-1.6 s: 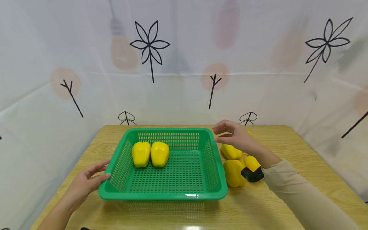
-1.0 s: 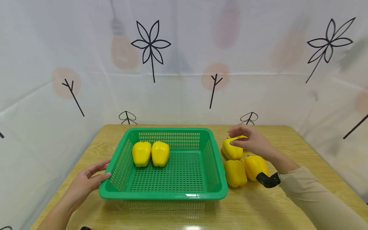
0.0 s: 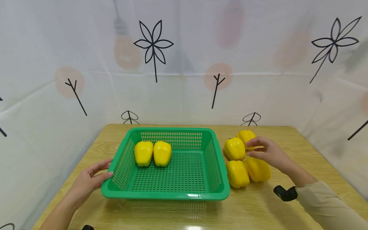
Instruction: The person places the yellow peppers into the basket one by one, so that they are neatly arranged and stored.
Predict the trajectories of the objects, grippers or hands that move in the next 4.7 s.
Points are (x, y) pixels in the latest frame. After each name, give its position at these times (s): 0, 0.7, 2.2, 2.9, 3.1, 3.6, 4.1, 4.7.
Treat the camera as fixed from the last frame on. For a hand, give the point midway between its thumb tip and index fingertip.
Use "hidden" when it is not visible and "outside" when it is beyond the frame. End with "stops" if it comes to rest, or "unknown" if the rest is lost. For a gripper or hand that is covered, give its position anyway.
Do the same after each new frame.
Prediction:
yellow bell pepper: (258, 169) (258, 169) (261, 168) (260, 159) (258, 155) (251, 149) (242, 145) (228, 141)
right hand: (252, 150) (260, 157) (262, 158) (262, 149) (261, 147) (254, 141) (244, 137) (230, 133)

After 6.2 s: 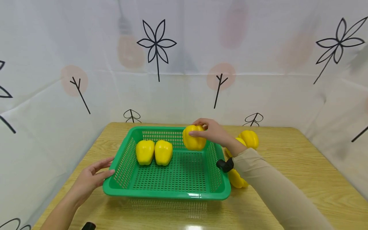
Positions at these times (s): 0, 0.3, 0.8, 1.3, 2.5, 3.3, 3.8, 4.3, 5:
yellow bell pepper: (194, 138) (190, 139) (183, 142) (183, 152) stops
right hand: (195, 131) (191, 132) (184, 136) (183, 147) (187, 143) (195, 134) (204, 136) (217, 139) (231, 148)

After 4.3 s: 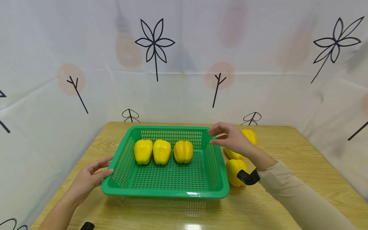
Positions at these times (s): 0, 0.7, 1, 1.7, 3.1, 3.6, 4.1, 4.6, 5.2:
yellow bell pepper: (236, 172) (236, 172) (236, 172) (236, 172) (236, 168) (238, 164) (240, 157) (239, 150) (232, 145)
right hand: (215, 138) (229, 148) (234, 153) (241, 165) (243, 168) (246, 163) (248, 156) (247, 149) (239, 144)

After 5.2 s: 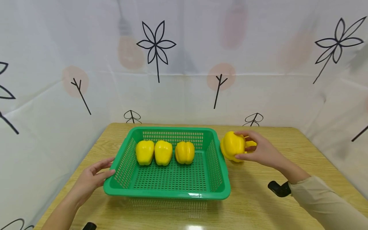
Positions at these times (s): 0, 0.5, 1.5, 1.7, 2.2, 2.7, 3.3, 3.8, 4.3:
yellow bell pepper: (233, 146) (224, 143) (201, 137) (195, 138) (183, 139) (170, 142) (160, 152) (154, 166) (143, 172)
right hand: (241, 145) (232, 142) (208, 137) (201, 138) (188, 138) (175, 142) (163, 151) (156, 166) (145, 172)

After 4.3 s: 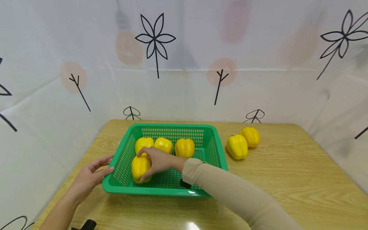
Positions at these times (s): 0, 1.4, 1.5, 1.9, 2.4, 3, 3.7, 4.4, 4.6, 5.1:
right hand: (144, 169) (149, 154) (151, 152) (164, 148) (187, 144) (216, 145) (238, 145) (243, 143) stops

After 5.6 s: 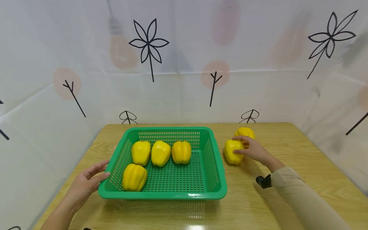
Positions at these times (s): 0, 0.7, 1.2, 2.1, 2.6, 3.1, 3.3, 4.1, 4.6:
yellow bell pepper: (234, 152) (233, 151) (236, 145) (227, 138) (216, 139) (202, 139) (196, 139) (174, 147) (166, 158)
right hand: (239, 145) (241, 145) (244, 140) (235, 134) (223, 134) (209, 133) (203, 134) (179, 141) (170, 153)

